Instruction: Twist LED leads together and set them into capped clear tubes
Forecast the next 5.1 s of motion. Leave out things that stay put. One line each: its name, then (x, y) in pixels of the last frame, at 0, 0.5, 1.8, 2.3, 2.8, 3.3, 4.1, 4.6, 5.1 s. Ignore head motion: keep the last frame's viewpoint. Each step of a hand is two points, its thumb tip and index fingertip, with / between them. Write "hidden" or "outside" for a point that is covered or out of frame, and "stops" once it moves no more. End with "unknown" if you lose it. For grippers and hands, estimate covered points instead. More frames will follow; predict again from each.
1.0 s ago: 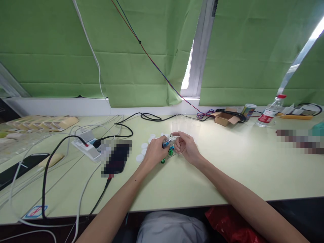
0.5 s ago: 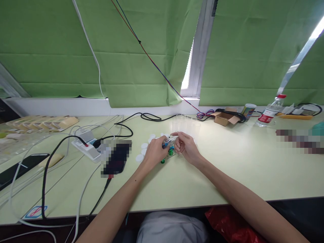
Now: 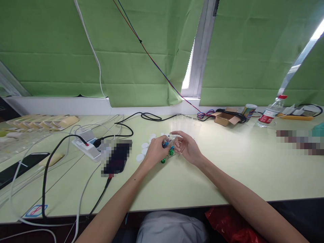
clear plastic tube: (168, 141) (168, 142) (168, 142) (168, 141) (168, 142) (168, 141) (167, 141) (167, 141) (159, 132)
left hand: (169, 144)/(167, 147) (169, 144)/(167, 147) (168, 145)/(168, 147) (169, 144)/(168, 147) (169, 144)/(168, 147) (169, 145)/(168, 147) (167, 145)/(167, 147) (167, 146)/(167, 148) (169, 133)/(166, 135)
right hand: (179, 133)/(174, 134) (178, 135)/(175, 135) (176, 138)/(174, 136) (177, 139)/(174, 135) (177, 138)/(174, 135) (177, 139)/(174, 136) (176, 139)/(174, 136) (175, 140)/(175, 137) (177, 133)/(175, 138)

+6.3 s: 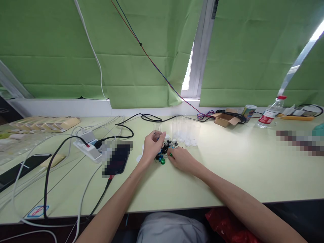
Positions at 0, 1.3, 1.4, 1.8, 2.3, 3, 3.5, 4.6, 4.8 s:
clear plastic tube: (158, 132) (158, 132) (158, 132) (158, 132) (159, 133) (164, 136) (166, 139) (169, 140) (169, 141)
thin metal lead: hidden hidden hidden hidden (168, 145) (176, 135) (174, 135) (174, 137) (173, 138)
left hand: (166, 132)/(163, 137) (167, 133)/(163, 137) (167, 133)/(163, 138) (167, 133)/(164, 138) (166, 134)/(163, 137) (168, 138)/(166, 142) (171, 141)/(168, 143) stops
right hand: (171, 155)/(170, 158) (170, 156)/(170, 157) (170, 155)/(170, 157) (171, 154)/(171, 157) (171, 147)/(170, 149) (180, 137)/(177, 138) stops

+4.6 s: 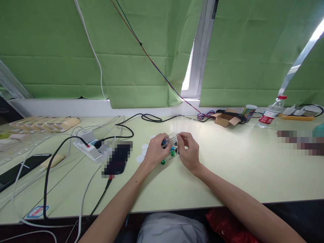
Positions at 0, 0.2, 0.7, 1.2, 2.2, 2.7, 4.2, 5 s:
clear plastic tube: (169, 140) (169, 141) (169, 141) (164, 135) (167, 137) (173, 137) (171, 137) (173, 136)
left hand: (170, 142)/(169, 143) (170, 143)/(170, 143) (171, 141)/(170, 142) (171, 137)/(168, 138) (173, 136)/(174, 140) (163, 134)/(164, 137) (158, 142)/(156, 142) (159, 129)/(160, 134)
right hand: (180, 138)/(178, 138) (179, 138)/(179, 139) (179, 139)/(178, 139) (179, 139)/(178, 137) (166, 148)/(168, 139) (168, 146)/(172, 138) (167, 147)/(170, 139) (170, 145)/(171, 137)

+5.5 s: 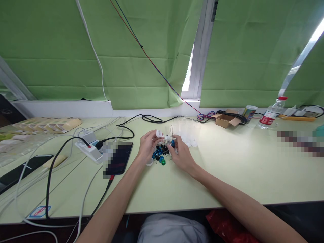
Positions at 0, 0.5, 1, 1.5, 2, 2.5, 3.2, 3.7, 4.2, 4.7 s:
clear plastic tube: (172, 137) (169, 139) (165, 141) (167, 144) (167, 143) (167, 142) stops
left hand: (159, 130)/(159, 133) (157, 128)/(159, 134) (156, 128)/(160, 131) (156, 128)/(161, 131) (157, 128)/(162, 131) (160, 129)/(164, 131) (165, 133)/(166, 129) stops
right hand: (170, 146)/(171, 137) (168, 147)/(169, 139) (168, 147)/(165, 137) (165, 150)/(165, 141) stops

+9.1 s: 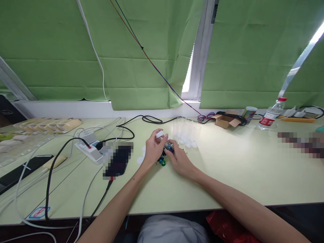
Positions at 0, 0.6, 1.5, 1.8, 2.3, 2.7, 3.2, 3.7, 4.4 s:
clear plastic tube: (165, 142) (168, 140) (155, 125) (157, 127) (159, 129) stops
white tube cap: (159, 134) (163, 132) (155, 118) (157, 120) stops
left hand: (168, 135)/(164, 132) (172, 138)/(164, 128) (160, 124)/(156, 122) (161, 126)/(158, 124) (157, 136)/(154, 134) (153, 138)/(155, 141) (155, 133)/(155, 137) (166, 143)/(164, 148) (171, 152)/(172, 153)
right hand: (168, 150)/(166, 143) (169, 149)/(169, 140) (170, 153)/(166, 154) (170, 153)/(166, 155) (169, 154)/(166, 156) (169, 155)/(166, 156) (170, 154)/(166, 155) (175, 145)/(172, 144) (178, 139)/(175, 145)

